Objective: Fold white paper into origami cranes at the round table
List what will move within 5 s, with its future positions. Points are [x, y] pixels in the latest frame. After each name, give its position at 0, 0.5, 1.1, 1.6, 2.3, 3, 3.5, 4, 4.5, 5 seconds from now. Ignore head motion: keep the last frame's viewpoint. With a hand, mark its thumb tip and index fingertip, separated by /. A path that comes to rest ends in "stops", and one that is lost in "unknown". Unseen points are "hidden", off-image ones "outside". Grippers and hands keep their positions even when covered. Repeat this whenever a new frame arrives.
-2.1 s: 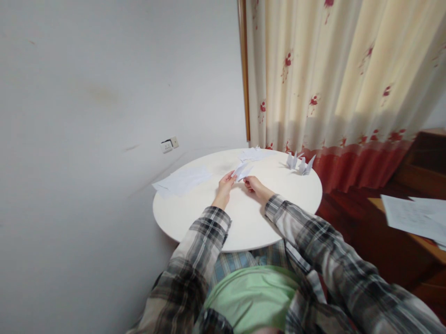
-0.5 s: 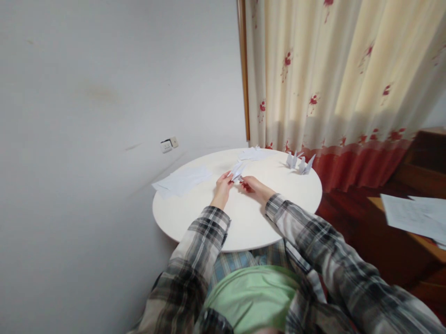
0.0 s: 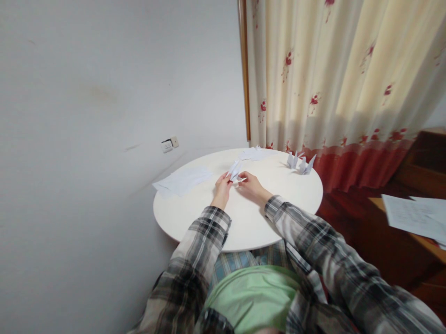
left hand: [231, 175]/[230, 172] [235, 175]/[233, 173] [237, 175]/[235, 173] [237, 174]/[235, 178] [237, 174]/[235, 178] [239, 173]/[236, 178] [239, 173]/[235, 178] [236, 172]/[231, 178] [239, 174]/[233, 180] [239, 175]/[234, 180]
right hand: [240, 185]/[239, 180] [241, 179]/[240, 181] [243, 179]/[243, 180] [243, 179]/[242, 180] [245, 178]/[244, 179] [246, 177]/[246, 178] [246, 176]/[247, 178] [245, 174]/[246, 177] [244, 172]/[247, 175] [248, 169]/[249, 165]

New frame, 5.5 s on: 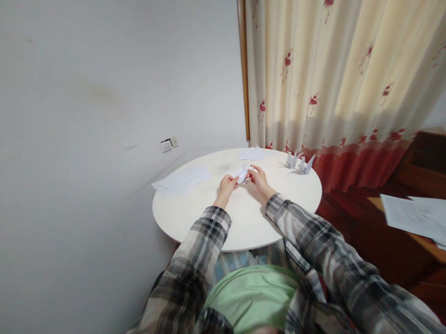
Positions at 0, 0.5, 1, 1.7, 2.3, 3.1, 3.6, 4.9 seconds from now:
right hand: [248, 170]/[249, 166] [246, 171]/[248, 175] [246, 172]/[248, 174] [245, 172]/[246, 174] [243, 170]/[242, 172] [239, 177]/[239, 172] [242, 177]/[235, 174] [235, 184]/[233, 184]

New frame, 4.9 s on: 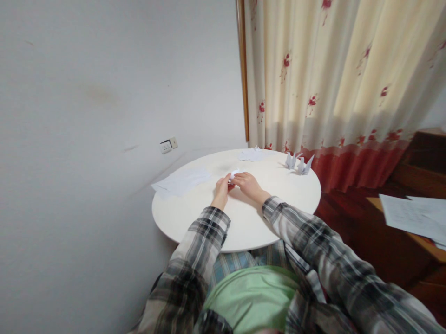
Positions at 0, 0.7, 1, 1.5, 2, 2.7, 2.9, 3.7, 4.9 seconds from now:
right hand: [234, 185]/[232, 184] [233, 180]/[231, 180] [239, 176]/[240, 179] [238, 179]/[234, 184] [236, 179]/[237, 179] [239, 182]/[241, 180] [238, 181]/[241, 179] [239, 183]/[239, 183] [236, 180]/[240, 179]

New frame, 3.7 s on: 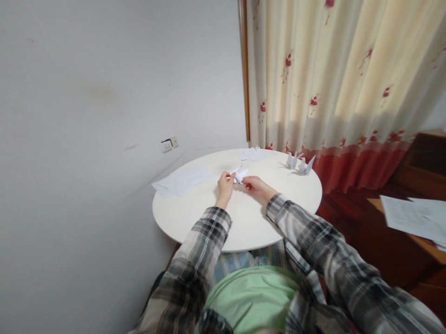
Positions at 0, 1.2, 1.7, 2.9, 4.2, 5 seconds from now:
right hand: [241, 182]/[241, 183] [238, 179]/[241, 179] [243, 179]/[246, 175] [244, 177]/[242, 177] stops

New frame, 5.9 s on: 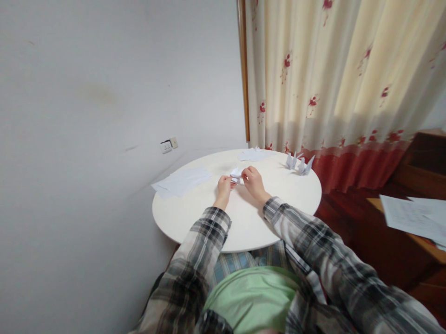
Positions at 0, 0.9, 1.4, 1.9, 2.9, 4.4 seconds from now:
left hand: [232, 177]/[231, 179] [230, 175]/[230, 176] [237, 179]/[237, 177] [242, 181]/[242, 181] [237, 176]/[238, 177] [238, 177]/[236, 178]

